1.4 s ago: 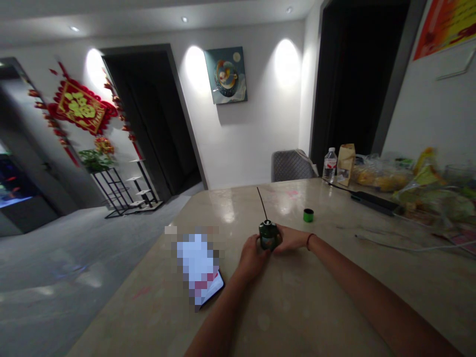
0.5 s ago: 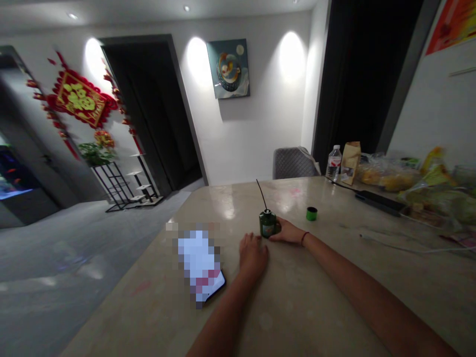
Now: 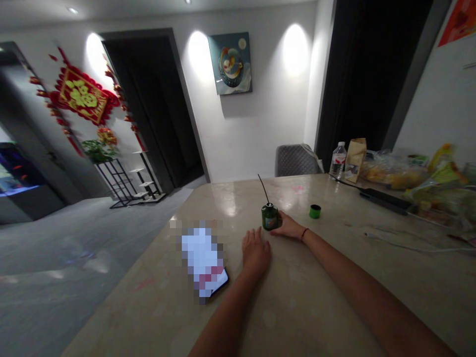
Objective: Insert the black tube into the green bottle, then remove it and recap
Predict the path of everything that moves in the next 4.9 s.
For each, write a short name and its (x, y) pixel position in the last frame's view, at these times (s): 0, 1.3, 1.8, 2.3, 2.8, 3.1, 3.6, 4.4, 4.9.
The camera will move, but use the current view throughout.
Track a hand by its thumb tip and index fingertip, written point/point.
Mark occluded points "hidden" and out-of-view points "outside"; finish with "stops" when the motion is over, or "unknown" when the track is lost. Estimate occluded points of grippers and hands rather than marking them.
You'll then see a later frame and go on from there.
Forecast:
green glass bottle: (270, 217) (267, 201) stops
thin black tube with short white stick: (264, 189) (263, 180) (262, 179) (262, 179) (262, 179) (262, 179) (263, 177) (283, 188) (290, 220)
left hand: (266, 243)/(261, 229) (271, 243)/(265, 232) (265, 239)/(256, 225) (251, 242)/(260, 220) (262, 237)/(259, 243) stops
right hand: (271, 233)/(270, 215) (264, 213)/(270, 207) (281, 224)/(285, 203) (302, 227)/(284, 214) (266, 189)/(267, 186) (263, 191)/(261, 190) (261, 185)/(263, 186) (277, 188)/(280, 190) (281, 221)/(286, 219)

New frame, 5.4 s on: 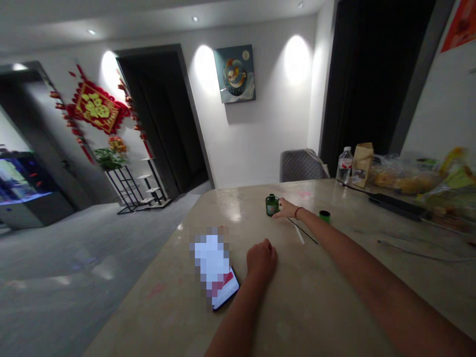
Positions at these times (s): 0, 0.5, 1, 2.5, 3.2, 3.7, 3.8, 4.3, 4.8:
green glass bottle: (272, 206) (270, 206) (275, 221) (280, 234) stops
green bottle cap: (324, 216) (324, 216) (324, 216) (297, 200) (279, 216) stops
left hand: (272, 248)/(270, 250) (272, 248)/(270, 251) (272, 248)/(269, 250) (273, 248)/(269, 249) (276, 246)/(271, 237) stops

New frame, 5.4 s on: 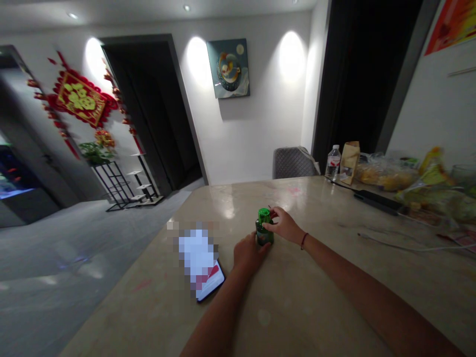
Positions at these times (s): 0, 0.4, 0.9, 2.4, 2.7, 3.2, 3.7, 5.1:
green glass bottle: (264, 232) (266, 232) (267, 226) (263, 222) stops
green bottle cap: (264, 215) (265, 214) (266, 209) (263, 205) stops
left hand: (268, 244)/(259, 235) (266, 244)/(259, 235) (261, 243)/(260, 241) (261, 243)/(260, 240) (260, 243)/(260, 241) (257, 245)/(258, 250) (264, 247)/(264, 255) (254, 240)/(254, 233)
right hand: (264, 225)/(266, 216) (266, 225)/(266, 213) (267, 233)/(269, 214) (276, 222)/(276, 221) (275, 227)/(274, 220) (287, 236)/(291, 237) (281, 243)/(284, 251) (261, 208)/(264, 197)

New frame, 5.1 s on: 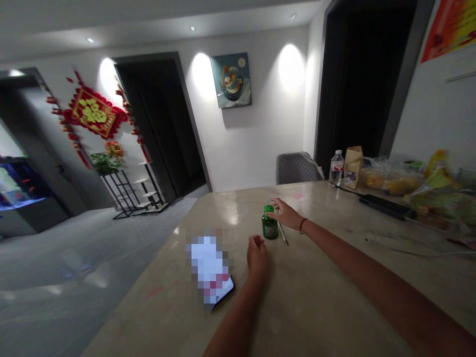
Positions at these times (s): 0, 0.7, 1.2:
green glass bottle: (270, 228) (269, 238) (269, 241)
green bottle cap: (269, 211) (269, 222) (269, 228)
left hand: (261, 246)/(261, 239) (278, 246)/(267, 231) (284, 246)/(269, 235)
right hand: (268, 214)/(270, 203) (262, 232)/(268, 218) (259, 234)/(269, 226)

